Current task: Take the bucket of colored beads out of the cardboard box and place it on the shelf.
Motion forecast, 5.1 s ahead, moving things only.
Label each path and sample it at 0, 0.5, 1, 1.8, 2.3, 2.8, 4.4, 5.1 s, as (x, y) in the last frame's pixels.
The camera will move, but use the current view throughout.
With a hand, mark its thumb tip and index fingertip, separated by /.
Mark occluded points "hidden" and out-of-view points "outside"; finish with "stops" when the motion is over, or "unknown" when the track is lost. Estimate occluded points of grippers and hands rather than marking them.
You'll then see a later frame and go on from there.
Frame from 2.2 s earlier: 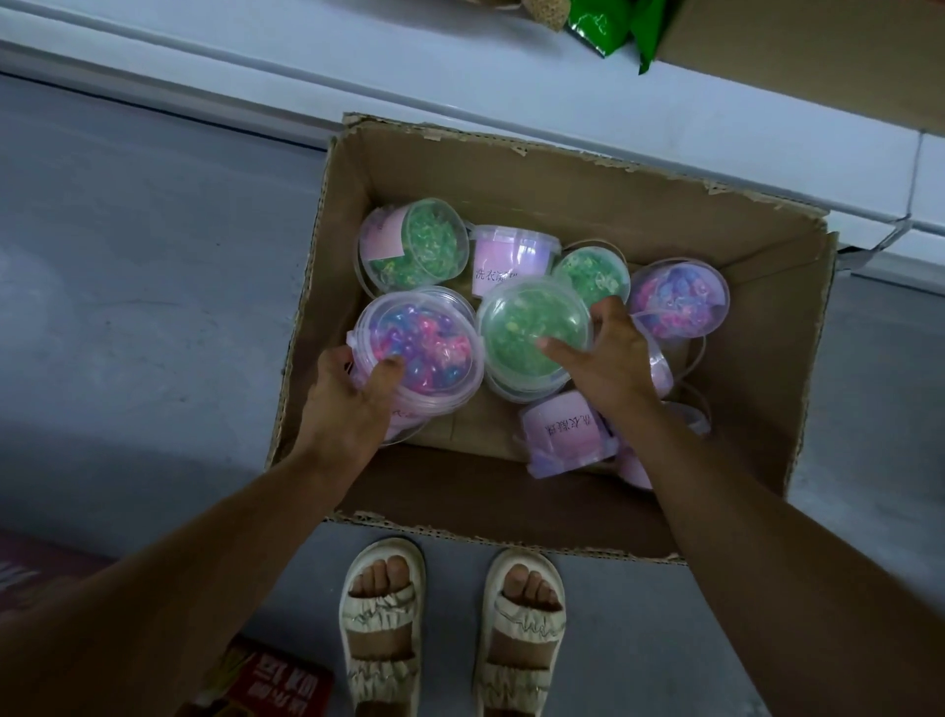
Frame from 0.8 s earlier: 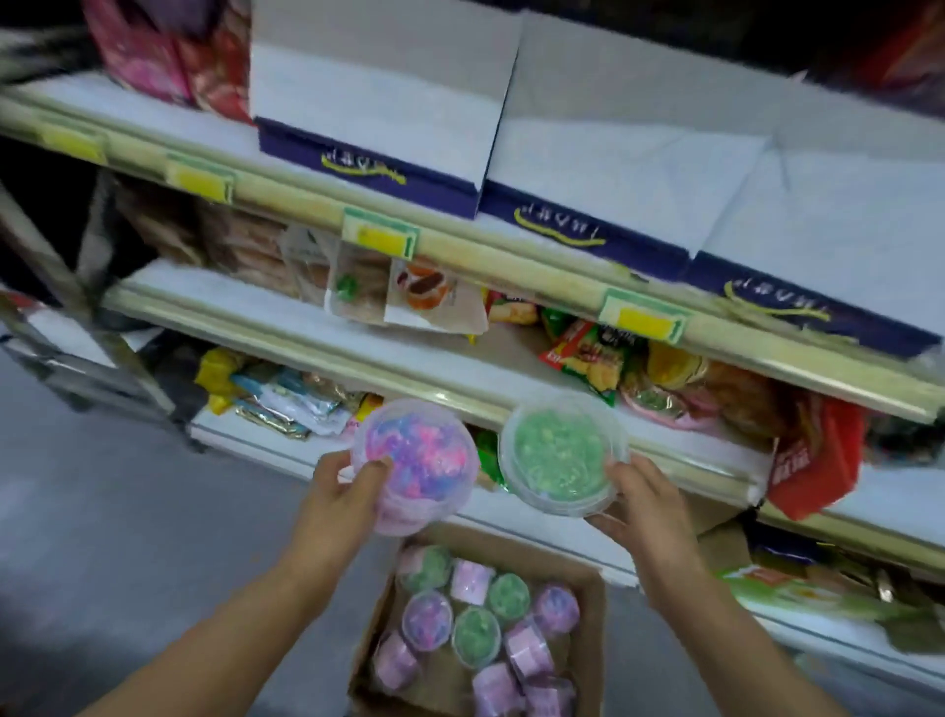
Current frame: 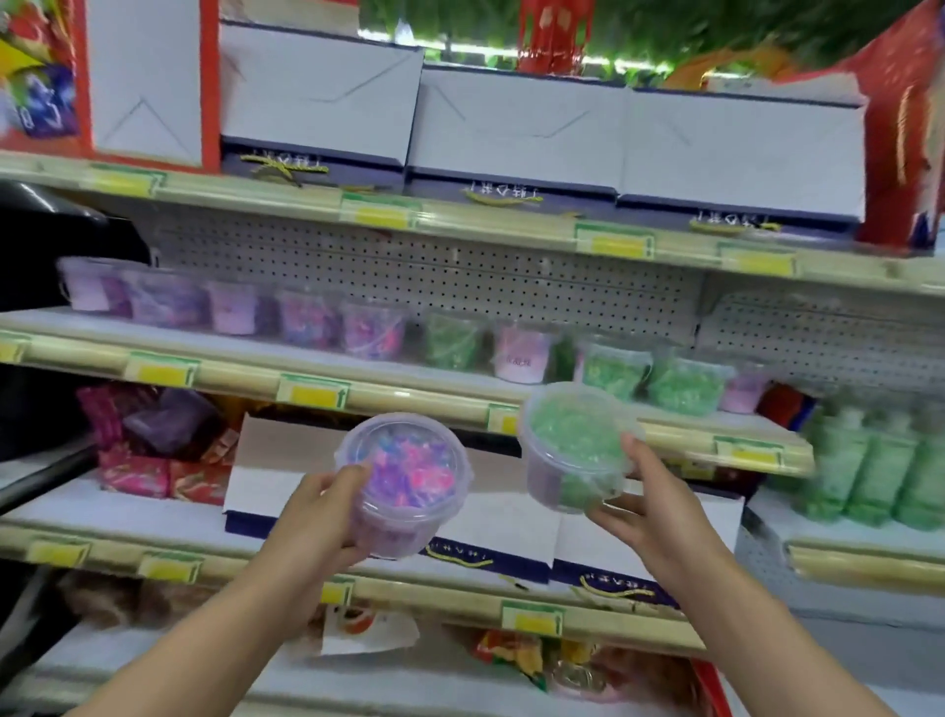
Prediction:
bucket of pink and blue beads: (402, 482) (408, 405) (393, 369) (353, 345) (359, 335) (361, 332) hidden hidden
bucket of green beads: (576, 446) (546, 374) (526, 365) (528, 346) (520, 354) stops
left hand: (369, 464)/(368, 472) (380, 382)/(377, 390) (363, 344)/(366, 356) (318, 313)/(328, 331) (341, 337)/(317, 311) (331, 345)/(324, 297) outside outside
right hand: (617, 435)/(609, 442) (573, 338)/(569, 361) (517, 350)/(537, 330) (457, 323)/(463, 293) (363, 324)/(390, 301) (371, 350)/(388, 296) outside outside

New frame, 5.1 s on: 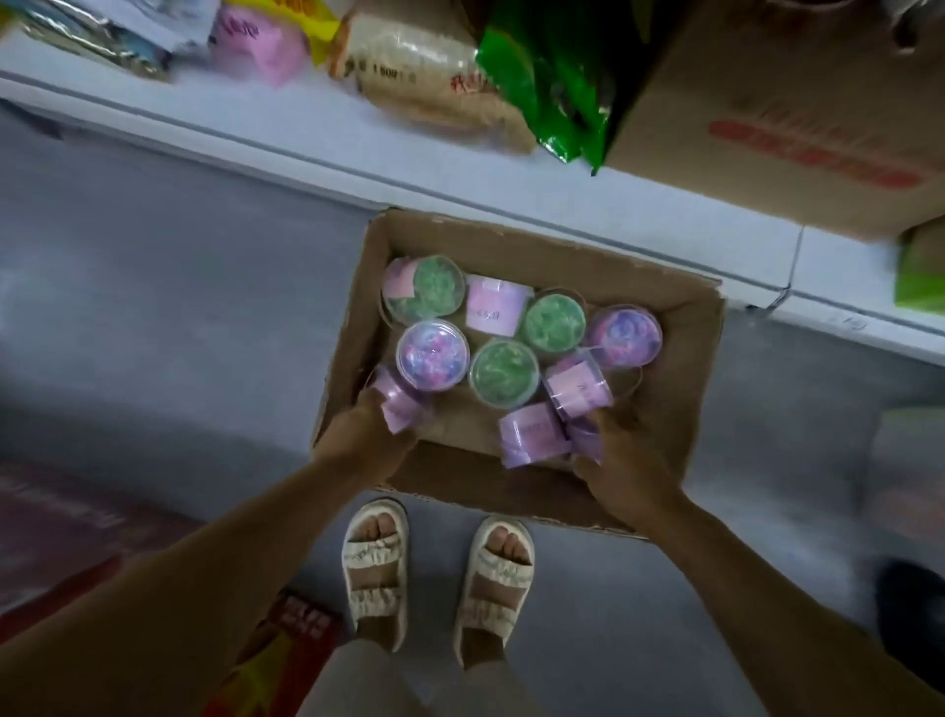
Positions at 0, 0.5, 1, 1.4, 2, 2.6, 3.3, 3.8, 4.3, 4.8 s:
bucket of pink and blue beads: (396, 399) (395, 393) (401, 401) (402, 396) outside hidden hidden hidden hidden hidden
bucket of pink and blue beads: (533, 435) (521, 437) (519, 439) (511, 428) hidden hidden hidden hidden hidden hidden
left hand: (425, 425)/(389, 396) (423, 394)/(372, 396) (402, 396)/(356, 405) (387, 394)/(350, 401) unknown
right hand: (567, 457)/(580, 421) (532, 447)/(537, 432) (532, 459)/(525, 403) (529, 423)/(552, 394) unknown

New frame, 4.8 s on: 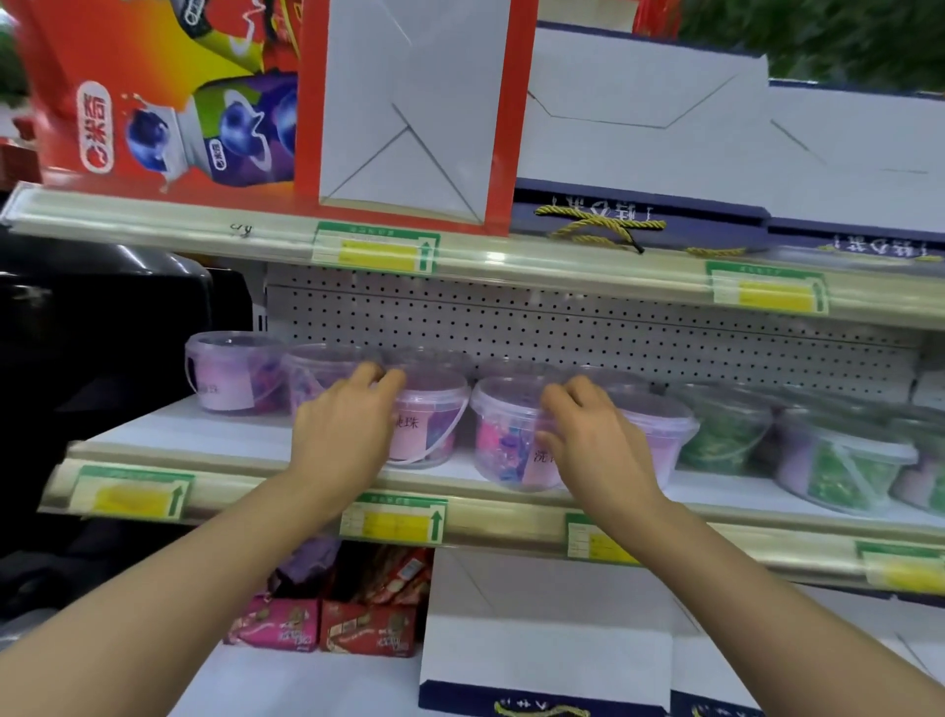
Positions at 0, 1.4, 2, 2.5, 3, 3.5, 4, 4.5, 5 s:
left hand: (383, 415)/(385, 388) outside outside outside outside outside outside outside outside
right hand: (545, 434)/(554, 415) outside outside outside outside outside outside outside outside

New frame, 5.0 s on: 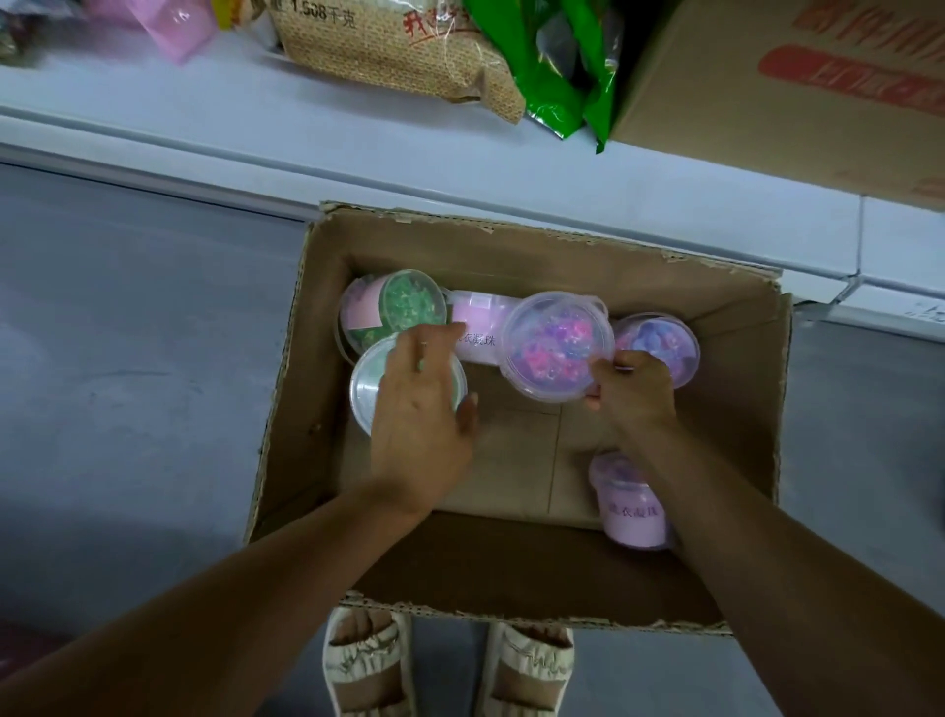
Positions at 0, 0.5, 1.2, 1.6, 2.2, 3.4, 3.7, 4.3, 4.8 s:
bucket of pink and blue beads: (555, 346) (555, 348) (269, 355) (253, 358) (268, 367) hidden hidden hidden hidden
left hand: (468, 396)/(461, 328) (505, 333)/(462, 319) (205, 364)/(201, 365) (183, 370)/(181, 377) (192, 374)/(188, 382) unknown
right hand: (589, 353)/(596, 363) (617, 337)/(605, 345) (428, 413)/(466, 379) (428, 392)/(449, 409) (447, 382)/(468, 350) unknown

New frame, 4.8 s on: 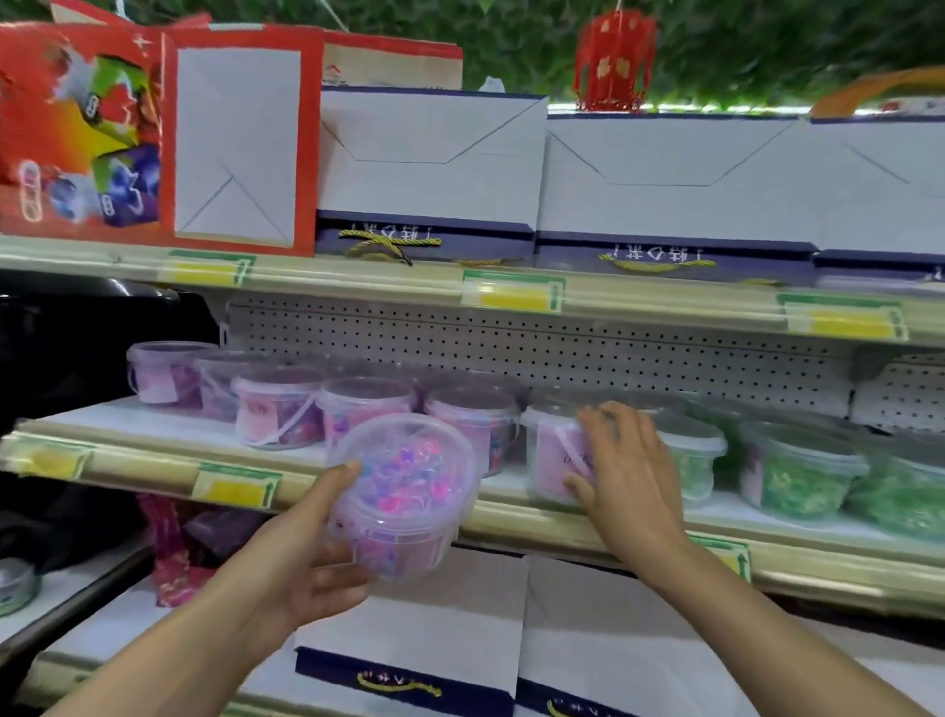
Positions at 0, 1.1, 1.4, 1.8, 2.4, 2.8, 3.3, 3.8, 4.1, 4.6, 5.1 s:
bucket of pink and blue beads: (402, 492) (157, 429) (134, 392) (167, 391) (176, 391) (176, 391) hidden hidden hidden hidden hidden
left hand: (369, 466)/(375, 503) (108, 389)/(145, 443) (118, 392)/(107, 379) (163, 404)/(131, 383) (144, 442)/(136, 387) (278, 613)/(288, 584) outside outside outside outside outside
right hand: (576, 492)/(588, 433) (204, 430)/(206, 407) (172, 409)/(171, 385) (205, 415)/(202, 384) (190, 449)/(194, 398) (311, 636)/(327, 589) outside outside outside outside outside

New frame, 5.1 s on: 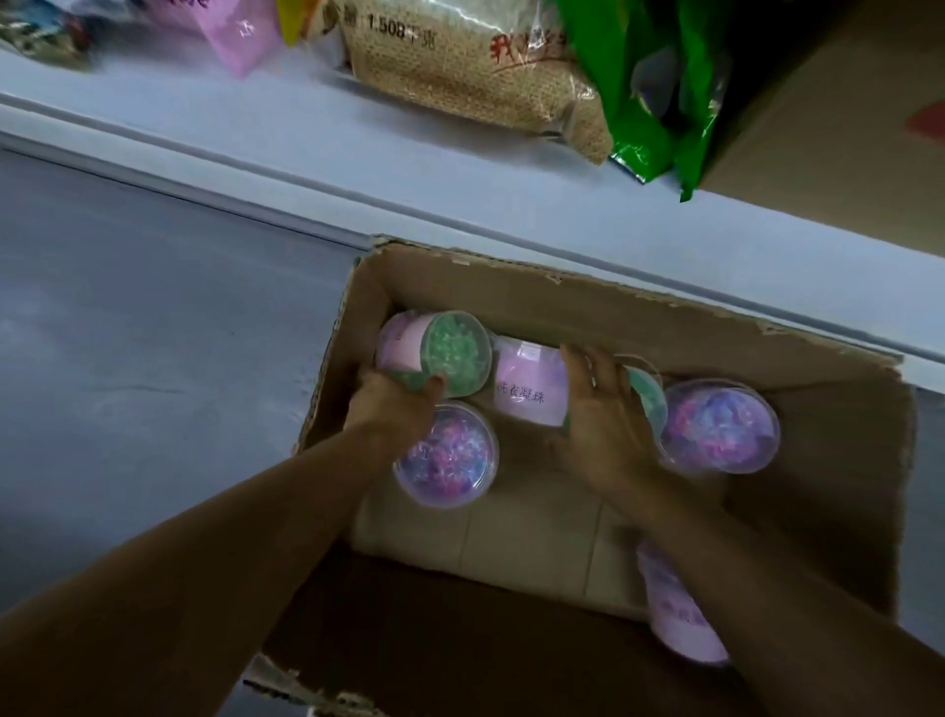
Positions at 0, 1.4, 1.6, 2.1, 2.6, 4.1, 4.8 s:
bucket of green beads: (434, 352) (479, 422) (470, 436) (469, 421) (462, 438) hidden hidden
bucket of green beads: (532, 381) (663, 450) (672, 487) (659, 455) (657, 465) hidden hidden
left hand: (442, 371)/(381, 370) (453, 480)/(461, 385) (484, 509)/(436, 403) (451, 471)/(430, 421) (436, 456)/(387, 425) unknown
right hand: (543, 434)/(566, 339) (667, 450)/(672, 422) (632, 473)/(671, 439) (625, 470)/(678, 426) (659, 453)/(726, 420) outside unknown

